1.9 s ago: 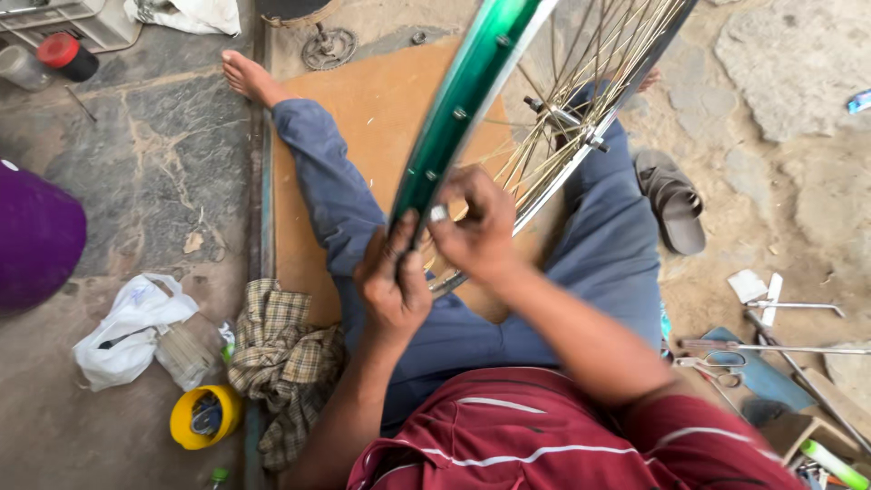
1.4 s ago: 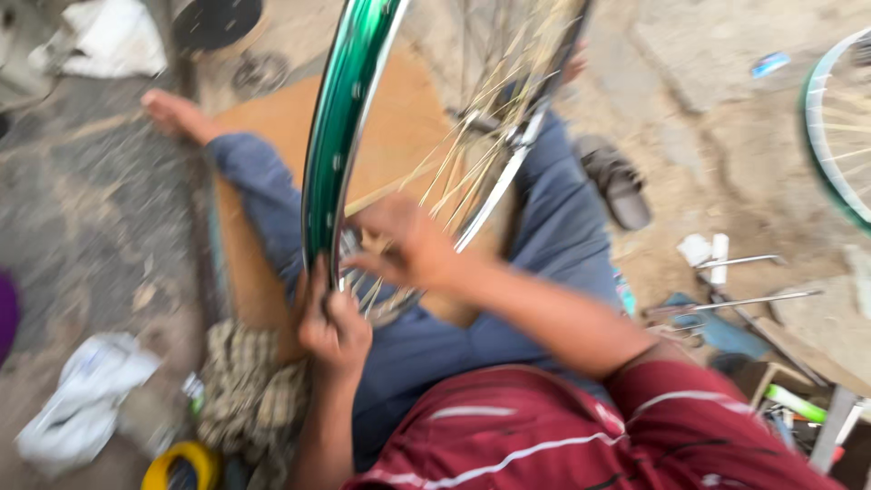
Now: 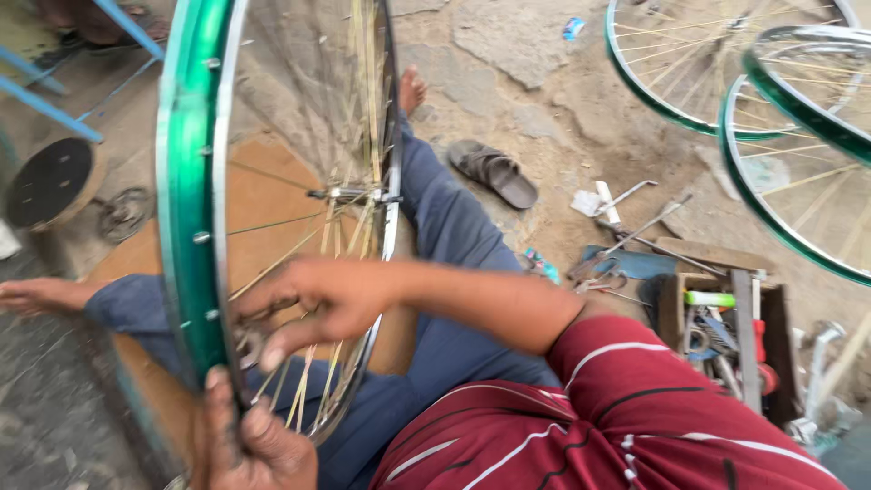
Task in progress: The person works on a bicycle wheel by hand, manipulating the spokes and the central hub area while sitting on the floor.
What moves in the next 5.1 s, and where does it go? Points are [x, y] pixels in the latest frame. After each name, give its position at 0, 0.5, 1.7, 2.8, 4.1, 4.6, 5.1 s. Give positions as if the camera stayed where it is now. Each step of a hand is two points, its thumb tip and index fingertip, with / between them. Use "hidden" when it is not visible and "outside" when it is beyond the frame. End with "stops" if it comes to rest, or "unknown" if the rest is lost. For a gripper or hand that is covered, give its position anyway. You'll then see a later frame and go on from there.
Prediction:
green-rimmed bicycle wheel: [293, 197] hidden [278, 188] [284, 191] [245, 252] [236, 250] [236, 260]
round metal spoke wrench: [249, 346] hidden [211, 352] [214, 334] [202, 365] [171, 373] [178, 376]
right hand: [273, 366]/[243, 340] [271, 368]/[238, 357] [234, 352]/[219, 326] [244, 367]/[199, 344] [195, 379]/[168, 343] [197, 385]/[151, 341] [193, 386]/[149, 351]

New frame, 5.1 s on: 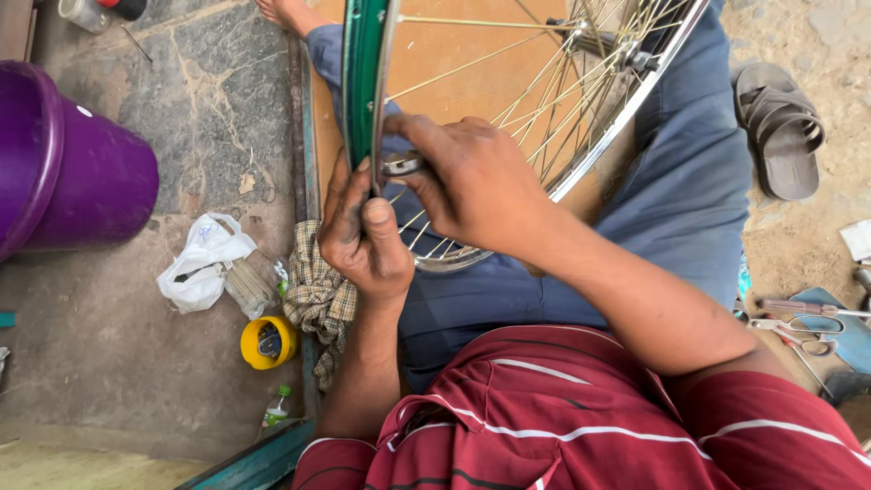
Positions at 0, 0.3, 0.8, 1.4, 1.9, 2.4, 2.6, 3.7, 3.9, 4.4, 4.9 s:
green-rimmed bicycle wheel: [517, 75] [524, 70] [530, 70] [540, 68] [552, 49] [564, 58] [559, 71] [581, 65] [572, 69] [590, 63] [598, 62]
round metal spoke wrench: [401, 165] [403, 176] [410, 165] [411, 168] [431, 166] [444, 171] [435, 180] [447, 178] [429, 181] [443, 196] [466, 216]
left hand: [376, 203]/[370, 154] [379, 209]/[378, 159] [385, 213]/[380, 162] [388, 213]/[383, 160] [402, 209]/[397, 158] [415, 214]/[406, 166] [412, 219]/[403, 169] [417, 208]/[409, 169] [408, 214]/[401, 169] [420, 230]/[412, 188] [439, 247]/[434, 211]
right hand: [406, 182]/[393, 125] [407, 215]/[394, 151] [403, 203]/[399, 135] [415, 193]/[414, 156] [411, 171]/[429, 145] [420, 174]/[423, 119] [443, 201]/[429, 151] [434, 172]/[449, 149] [439, 191]/[416, 154] [460, 220]/[435, 178] [474, 215]/[460, 203]

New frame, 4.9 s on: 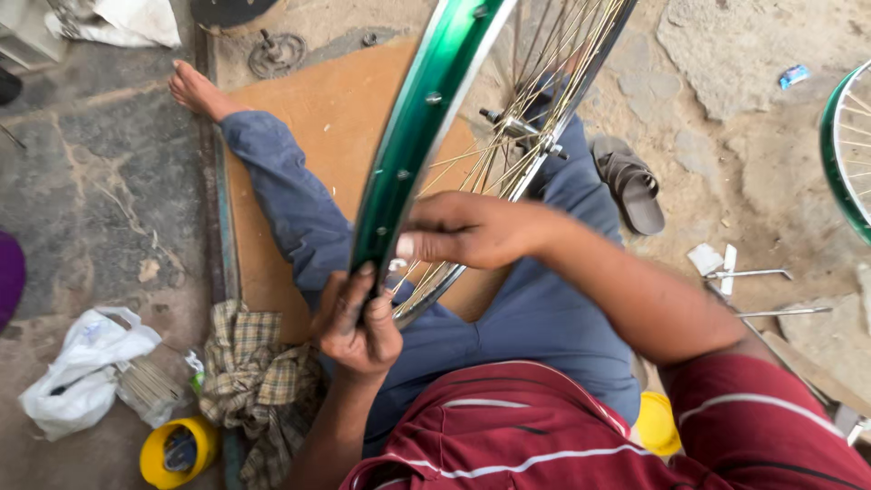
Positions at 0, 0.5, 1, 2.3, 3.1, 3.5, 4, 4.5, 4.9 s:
green-rimmed bicycle wheel: [490, 129] [509, 119] [534, 103] [563, 99] [529, 97] [541, 100] [563, 105] [525, 110] [482, 119]
round metal spoke wrench: [397, 259] hidden hidden hidden [456, 234] [448, 232] [437, 230] [425, 227] [435, 200]
left hand: [376, 289]/[368, 257] [411, 268]/[403, 238] [412, 267]/[405, 234] [467, 278]/[457, 242] [422, 281]/[411, 248] [420, 286]/[411, 256] [420, 295]/[412, 264] [404, 261]/[386, 222] [370, 245]/[347, 204]
right hand: [405, 256]/[391, 248] [430, 257]/[409, 219] [428, 247]/[412, 218] [468, 269]/[450, 233] [445, 267]/[435, 248] [455, 268]/[431, 233] [434, 275]/[423, 254] [414, 223]/[422, 201] [417, 213]/[430, 186]

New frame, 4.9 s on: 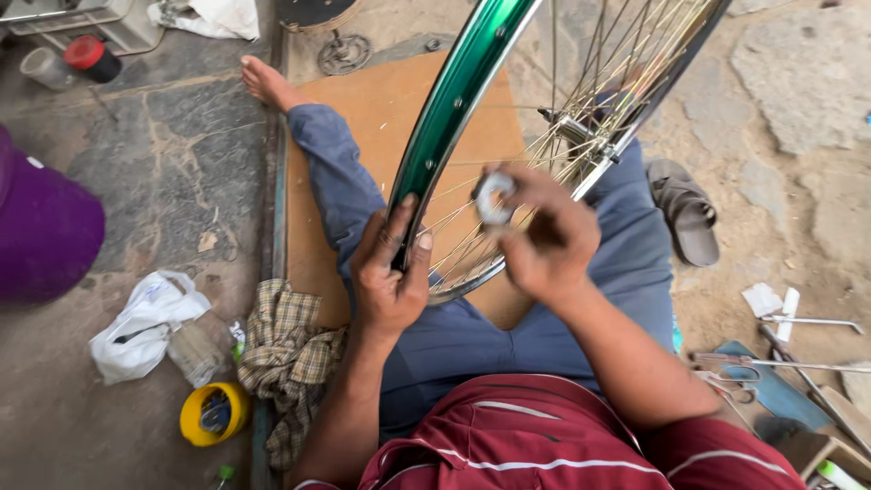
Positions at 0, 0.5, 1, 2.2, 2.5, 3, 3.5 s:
green-rimmed bicycle wheel: [551, 125] [542, 133] [544, 129] [571, 117] [566, 121] [534, 145] [545, 132]
round metal spoke wrench: [495, 199] [414, 181] [420, 182] [420, 198] [419, 198] [406, 191] [403, 190]
left hand: [425, 236]/[410, 193] [388, 216]/[390, 171] [389, 222]/[391, 179] [394, 231]/[397, 187] [389, 229]/[396, 187] [379, 233]/[378, 186] [378, 229]/[379, 180]
right hand: [476, 209]/[493, 184] [425, 182]/[416, 164] [412, 196]/[410, 165] [408, 208]/[405, 172] [421, 215]/[421, 180] [414, 195]/[399, 176] [402, 200]/[402, 171]

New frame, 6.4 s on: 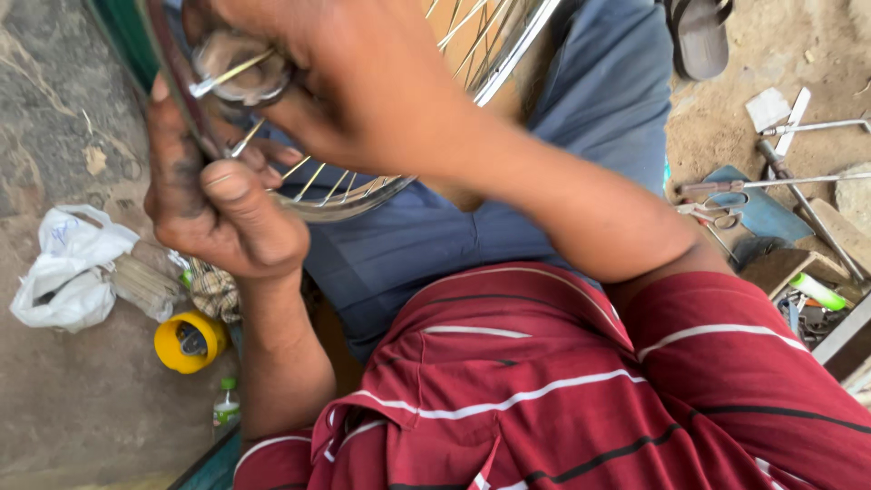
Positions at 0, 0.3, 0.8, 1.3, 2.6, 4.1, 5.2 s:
green-rimmed bicycle wheel: [367, 54] outside outside outside outside outside outside
round metal spoke wrench: [244, 69] [253, 68] [273, 74] [325, 105] [419, 96] [523, 121] [448, 91]
left hand: [221, 177]/[160, 75] [233, 167]/[190, 79] [248, 153]/[220, 75] [301, 171]/[277, 103] [383, 166]/[362, 96] [436, 223]/[424, 164] [438, 208]/[376, 131]
right hand: [263, 97]/[236, 20] [240, 63]/[238, 38] [258, 65]/[239, 22] [320, 95]/[330, 69] [434, 141]/[405, 105] [493, 164]/[464, 129] [440, 117]/[427, 110]

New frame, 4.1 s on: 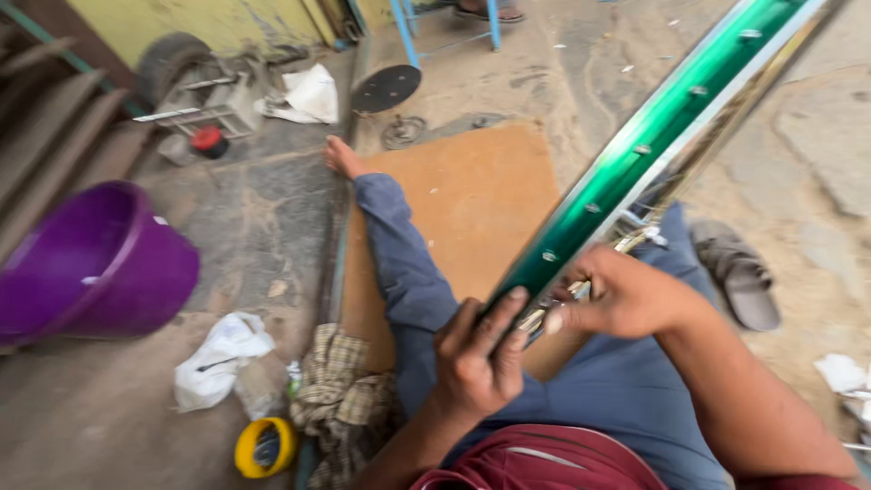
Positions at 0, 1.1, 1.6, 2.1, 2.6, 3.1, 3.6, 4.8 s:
green-rimmed bicycle wheel: [653, 170] [604, 183] [617, 167] [570, 172] [557, 178] [578, 158] [600, 157] [588, 154]
round metal spoke wrench: [574, 290] [531, 263] hidden hidden hidden [527, 256] hidden [529, 231]
left hand: [517, 327]/[518, 291] [516, 324]/[493, 270] [510, 314]/[508, 266] [499, 304]/[496, 259] [459, 306]/[449, 255] [502, 298]/[498, 253] [523, 286]/[513, 236] [503, 274]/[501, 230]
right hand: [552, 313]/[536, 288] [523, 276]/[516, 270] [543, 263]/[517, 265] [513, 283]/[486, 249] [498, 296]/[479, 268] [503, 245]/[508, 224] [533, 250]/[519, 230] [503, 269]/[486, 241]

